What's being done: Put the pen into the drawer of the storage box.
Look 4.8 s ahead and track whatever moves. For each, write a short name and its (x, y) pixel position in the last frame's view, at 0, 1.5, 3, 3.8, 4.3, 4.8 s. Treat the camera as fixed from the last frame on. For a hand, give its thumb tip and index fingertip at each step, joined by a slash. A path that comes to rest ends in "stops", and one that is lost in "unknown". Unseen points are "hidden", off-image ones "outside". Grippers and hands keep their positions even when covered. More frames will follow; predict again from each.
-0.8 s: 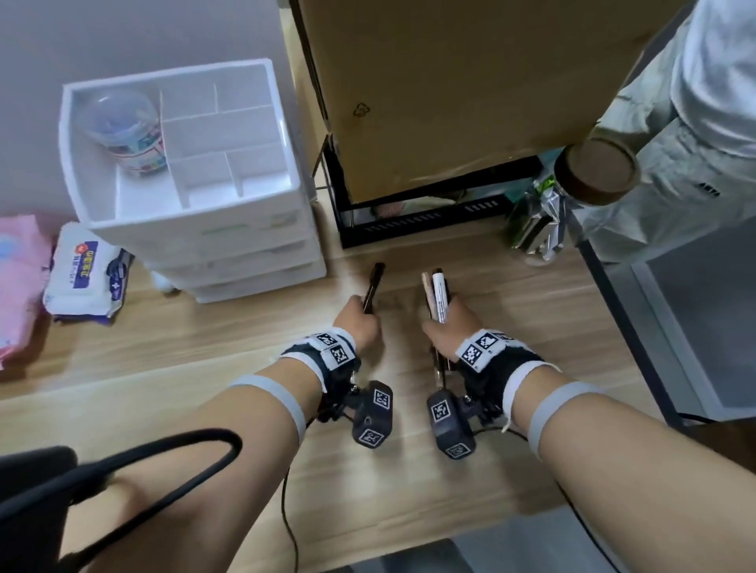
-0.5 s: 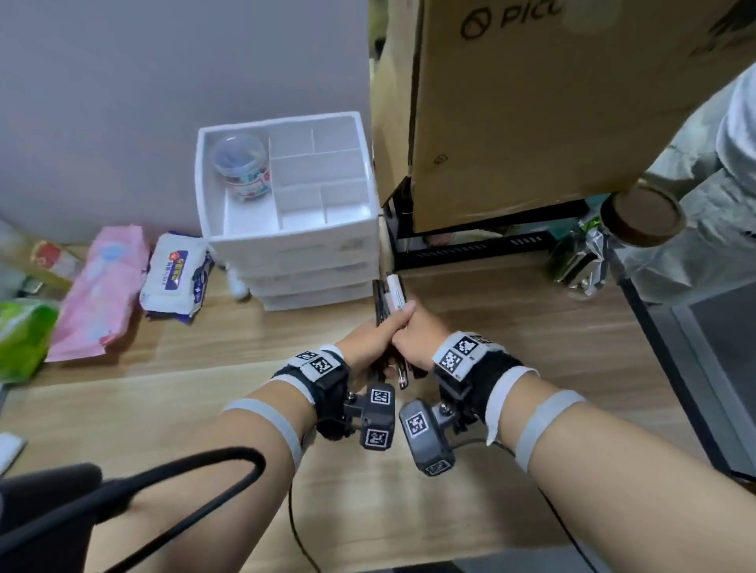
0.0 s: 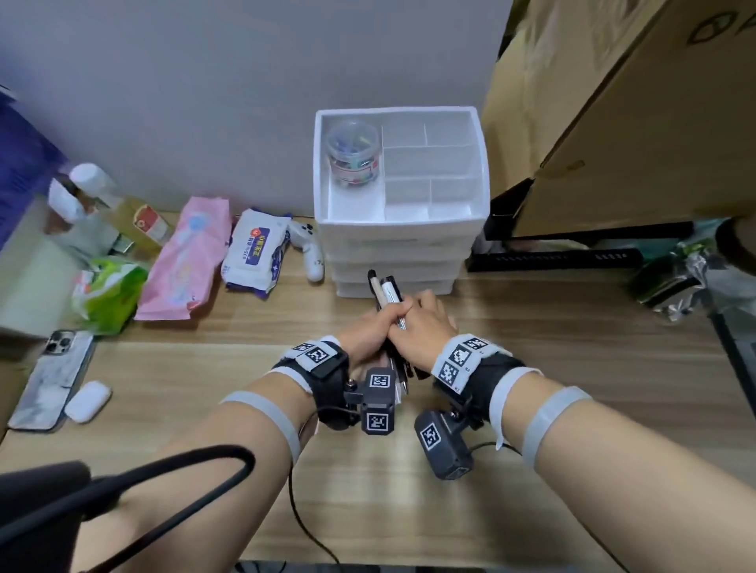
bunch of pens: (391, 317) (350, 323) (414, 318) (413, 321) (410, 321) (390, 295)
clear plastic drawer: (396, 287) (396, 287) (396, 287) (396, 287) (396, 287) (389, 303)
left hand: (413, 302)/(417, 331) (366, 341)/(360, 328) (381, 324)/(408, 292) (383, 321)/(396, 304) (375, 313)/(372, 311) (336, 275)/(331, 242)
right hand: (392, 323)/(396, 308) (391, 345)/(385, 351) (409, 356)/(406, 356) (408, 354)/(404, 357) (408, 354)/(400, 357) (393, 326)/(388, 321)

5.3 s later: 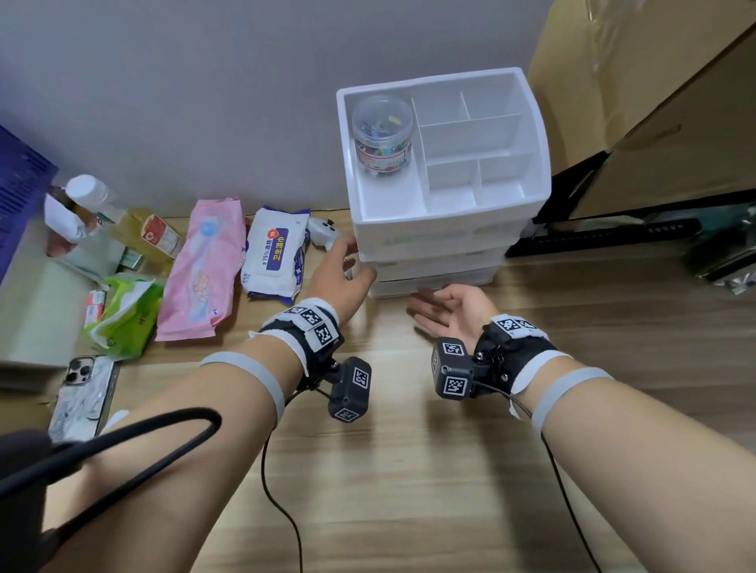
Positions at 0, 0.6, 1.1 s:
right hand: (434, 298)/(421, 295) (430, 287)/(423, 283) (428, 289)/(429, 273)

